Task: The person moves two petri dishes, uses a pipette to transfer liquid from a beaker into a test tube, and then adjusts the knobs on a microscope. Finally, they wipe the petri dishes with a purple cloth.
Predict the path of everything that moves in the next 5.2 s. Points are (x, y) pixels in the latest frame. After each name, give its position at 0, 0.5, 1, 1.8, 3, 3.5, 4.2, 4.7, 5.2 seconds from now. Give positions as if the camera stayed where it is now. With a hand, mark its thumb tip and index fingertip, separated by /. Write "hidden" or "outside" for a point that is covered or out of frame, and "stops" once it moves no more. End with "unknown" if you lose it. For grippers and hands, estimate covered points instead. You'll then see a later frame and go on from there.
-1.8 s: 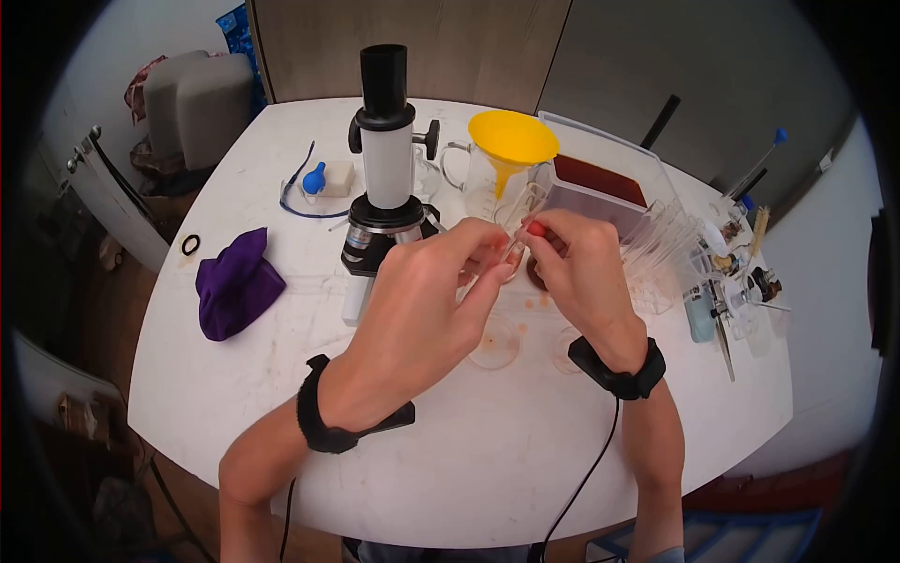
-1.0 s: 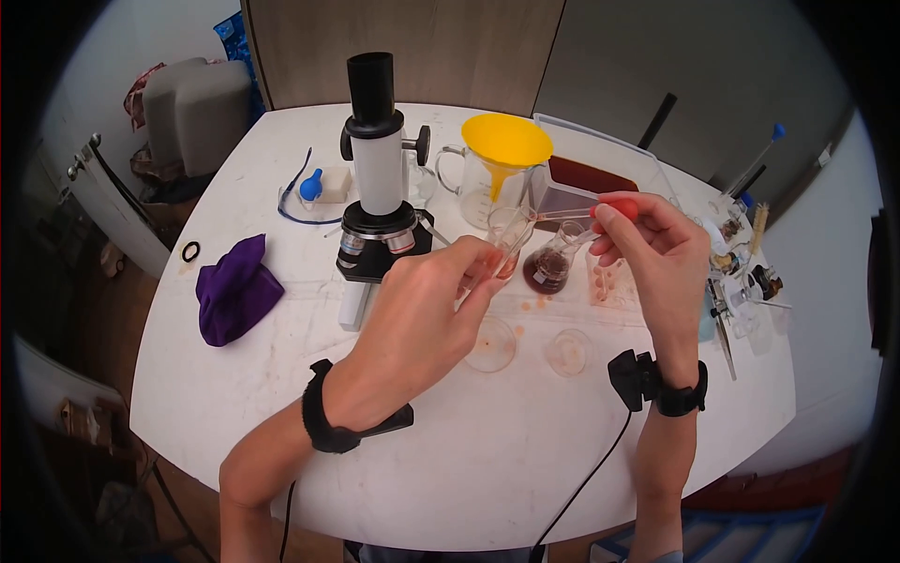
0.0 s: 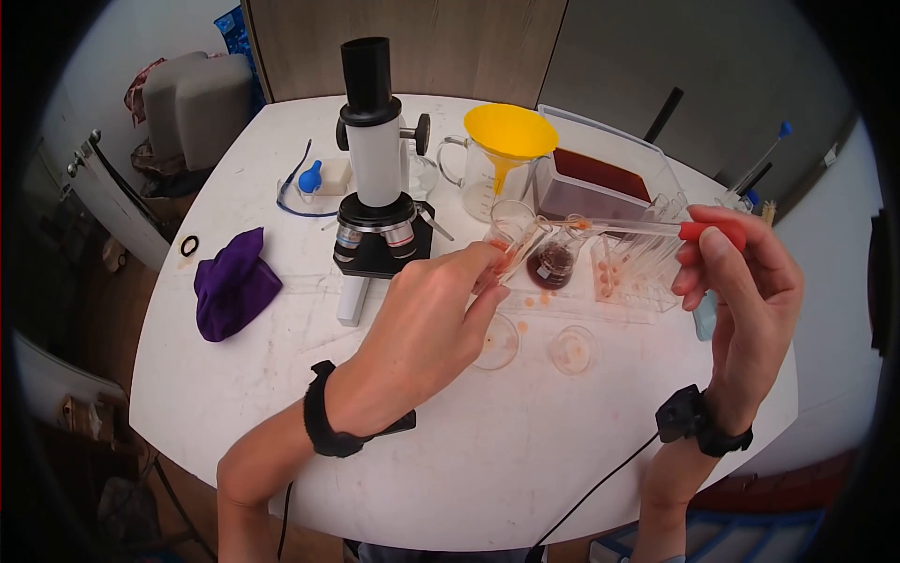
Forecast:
glass dropper with red bulb: (644, 228) (536, 233) (519, 240) stops
glass test tube: (510, 260) (498, 223) (539, 283) (757, 278) (650, 268) (649, 266) (649, 266) hidden hidden
glass test tube: hidden hidden hidden hidden hidden hidden (716, 251) (589, 287) (540, 239)
left hand: (500, 287)/(497, 263) (493, 263)/(488, 236) (520, 315)/(531, 280) (562, 460)/(528, 459) (547, 456)/(533, 450) (552, 455)/(530, 451) (552, 456)/(528, 453) (559, 343)/(567, 291) (525, 303)/(526, 271)
right hand: (708, 234)/(693, 206) (552, 234)/(555, 219) (528, 319)/(536, 272) (765, 274)/(769, 264) (660, 266)/(661, 264) (675, 260)/(682, 260) (707, 256)/(708, 258) (563, 323)/(573, 308) (590, 227)/(598, 212)

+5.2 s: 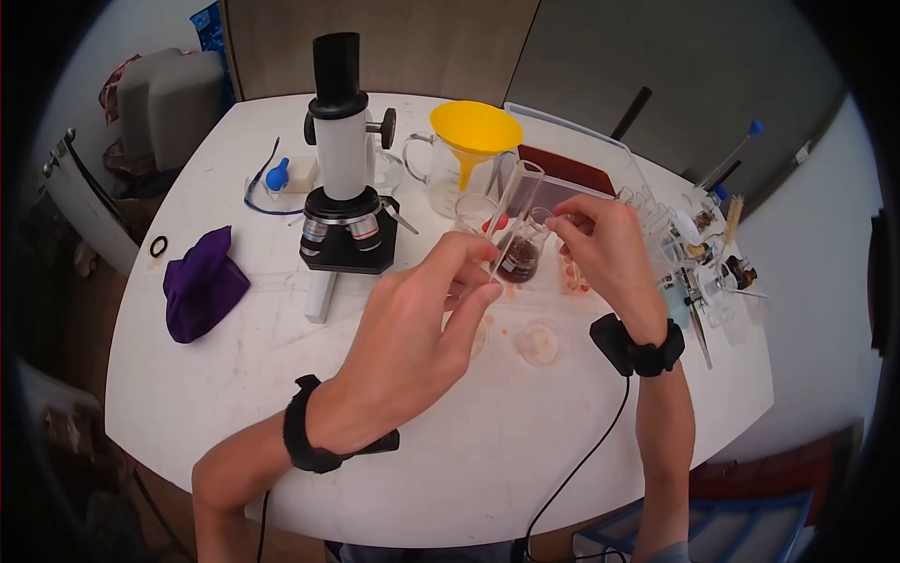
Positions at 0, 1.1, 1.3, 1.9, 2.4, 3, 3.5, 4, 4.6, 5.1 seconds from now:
glass dropper with red bulb: (488, 229) (488, 229) (488, 229) (488, 229) (488, 229) (488, 229) (480, 233) (543, 194) (626, 186) (625, 195)
clear plastic pipette: (536, 232) (664, 214) (664, 229) (647, 245) (664, 228) (542, 234) stops
glass test tube: (503, 229) (515, 266) (518, 265) (518, 272) (521, 268) (464, 207) (465, 201) (470, 211) (484, 242) (488, 242)
left hand: (490, 292)/(490, 260) (490, 313)/(486, 290) (492, 315)/(489, 293) (497, 319)/(493, 296) (492, 315)/(492, 288) (454, 261)/(447, 239) (455, 256)/(450, 233) (454, 264)/(450, 242) (460, 284)/(458, 263) (462, 285)/(459, 264)
right hand: (554, 219)/(562, 205) (728, 221)/(715, 211) (742, 234)/(728, 221) (730, 238)/(716, 228) (744, 231)/(732, 224) (573, 220)/(591, 207) (498, 220)/(507, 220) (575, 189)/(575, 186) (713, 175)/(696, 161) (708, 177)/(692, 163)

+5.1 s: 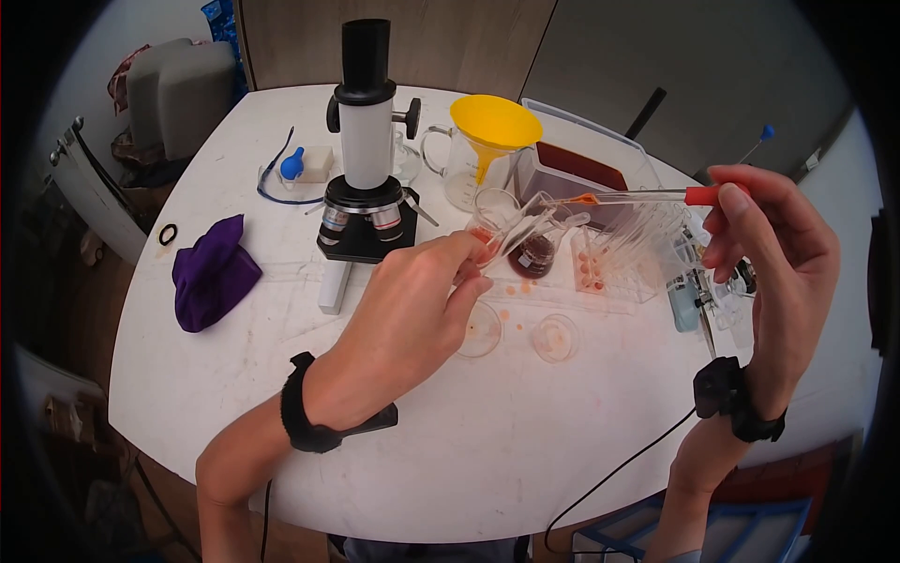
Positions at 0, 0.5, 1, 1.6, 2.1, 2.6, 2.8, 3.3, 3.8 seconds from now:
glass dropper with red bulb: (647, 197) (648, 203) (646, 205) (592, 187) (497, 230) stops
glass test tube: (509, 238) (510, 239) (510, 240) (472, 175) (469, 162) (583, 270) (703, 248) (701, 247) (673, 233)
left hand: (482, 280)/(480, 258) (484, 282)/(480, 261) (484, 281)/(480, 262) (473, 236)/(469, 217) (466, 234)/(468, 211) (523, 313)/(534, 275) (520, 351)/(528, 330) (531, 449)/(512, 449) (524, 449)/(510, 446)
right hand: (729, 185)/(713, 170) (726, 190)/(711, 174) (727, 194)/(713, 176) (643, 182)/(636, 170) (522, 232)/(526, 211) (565, 298)/(578, 274) (686, 264)/(694, 254) (704, 249)/(704, 248) (680, 240)/(680, 234)

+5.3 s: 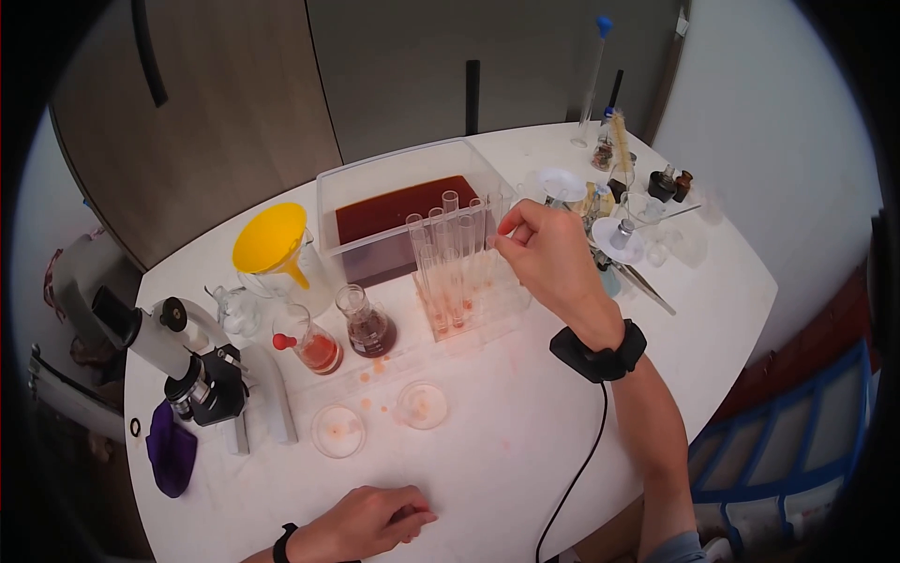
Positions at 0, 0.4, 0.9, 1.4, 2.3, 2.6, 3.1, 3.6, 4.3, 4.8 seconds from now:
clear plastic pipette: (360, 312) (360, 312) (360, 312) (360, 312) (360, 312) (357, 303) (365, 304) (364, 284) (357, 304) (362, 302)
glass test tube: hidden hidden (492, 224) (477, 280) (220, 380) (230, 386) (239, 386) (260, 390) (297, 348) (283, 353)
left hand: (432, 522)/(421, 521) (430, 521)/(421, 519) (431, 520)/(420, 519) (401, 511)/(401, 502) (234, 404)/(224, 376) (244, 412)/(238, 392) (253, 414)/(248, 396) (269, 413)/(264, 392) (303, 382)/(298, 355) (287, 388)/(284, 361)
right hand: (499, 242)/(507, 233) (495, 228)/(490, 198) (491, 194)/(498, 186) (492, 249)/(499, 229) (312, 337)/(309, 316) (351, 295)/(356, 275) (355, 304)/(361, 297) (354, 290)/(357, 278) (357, 301)/(357, 287) (348, 296)/(359, 291)

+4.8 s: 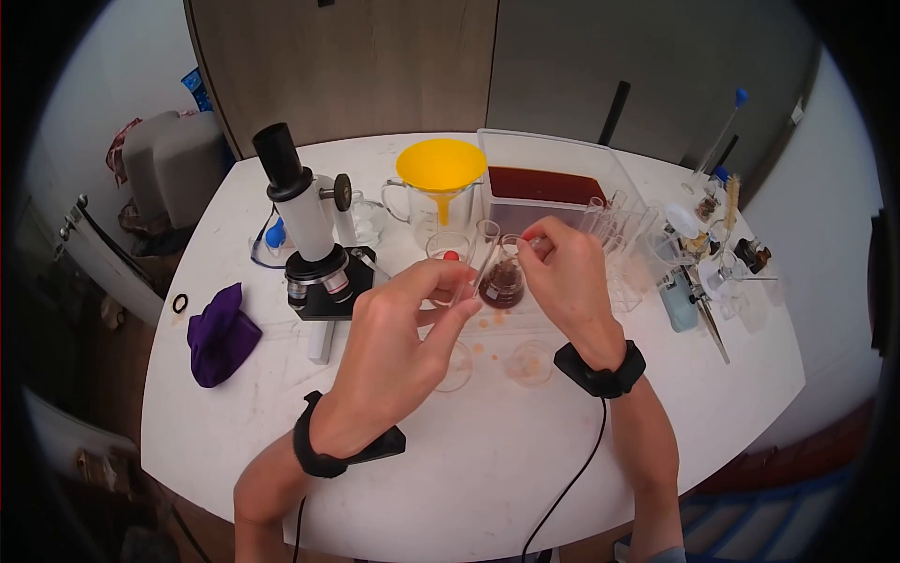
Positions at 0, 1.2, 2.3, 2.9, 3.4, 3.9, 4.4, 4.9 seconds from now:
glass dropper with red bulb: (450, 260) (450, 260) (450, 260) (450, 260) (450, 260) (450, 260) (469, 248) (500, 222)
clear plastic pipette: (520, 253) (572, 231) (608, 261) (632, 239) (520, 252) (504, 259) stops
glass test tube: (474, 269) (476, 271) (489, 297) (474, 279) (445, 270) (417, 257) (409, 240) (411, 242)
left hand: (467, 302)/(468, 277) (471, 309)/(468, 279) (477, 326)/(479, 292) (465, 309)/(467, 279) (445, 301)/(445, 272) (424, 288)/(423, 256) (411, 283)/(408, 254) (408, 280)/(406, 256)
right hand: (522, 243)/(529, 242) (584, 230)/(585, 220) (664, 246)/(654, 233) (694, 230)/(681, 215) (533, 251)/(536, 235) (519, 272)/(527, 251) (481, 246)/(485, 239) (523, 220)/(523, 203)

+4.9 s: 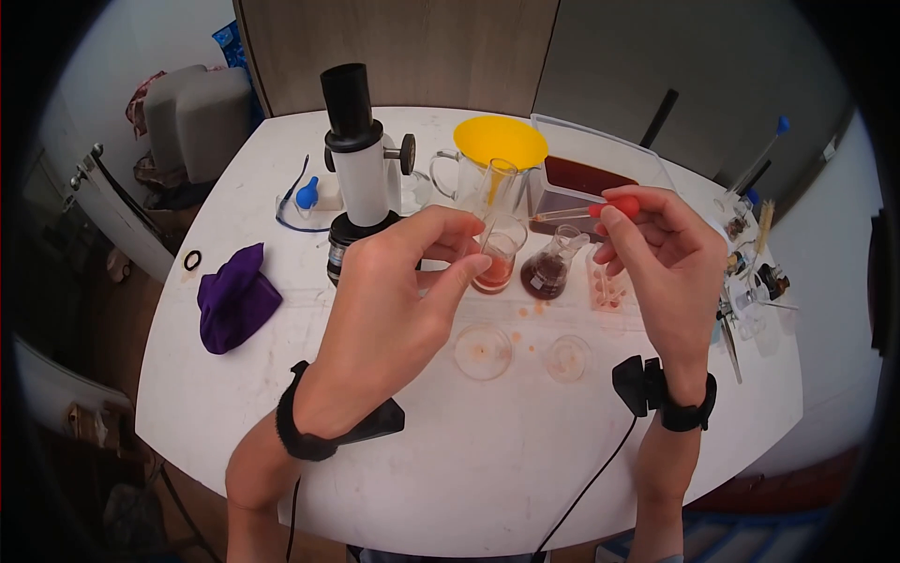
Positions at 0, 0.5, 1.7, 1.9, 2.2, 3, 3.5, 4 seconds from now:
glass dropper with red bulb: (579, 213) (639, 214) (517, 245) (532, 229) (636, 197) (647, 200) (504, 253) (504, 253)
glass test tube: (485, 220) (497, 252) (487, 206) (487, 216) (493, 246) (490, 209) (489, 211) (519, 270)
left hand: (479, 261)/(476, 233) (492, 280)/(488, 258) (478, 251)/(475, 218) (478, 255)/(475, 228) (479, 273)/(475, 251) (477, 253)/(473, 221) (482, 259)/(481, 225) (521, 305)/(526, 271)
right hand: (607, 215)/(606, 198) (723, 224)/(706, 193) (526, 237)/(529, 235) (551, 226)/(553, 223) (707, 205)/(693, 175) (705, 211)/(694, 181) (540, 274)/(546, 252) (564, 294)/(581, 282)

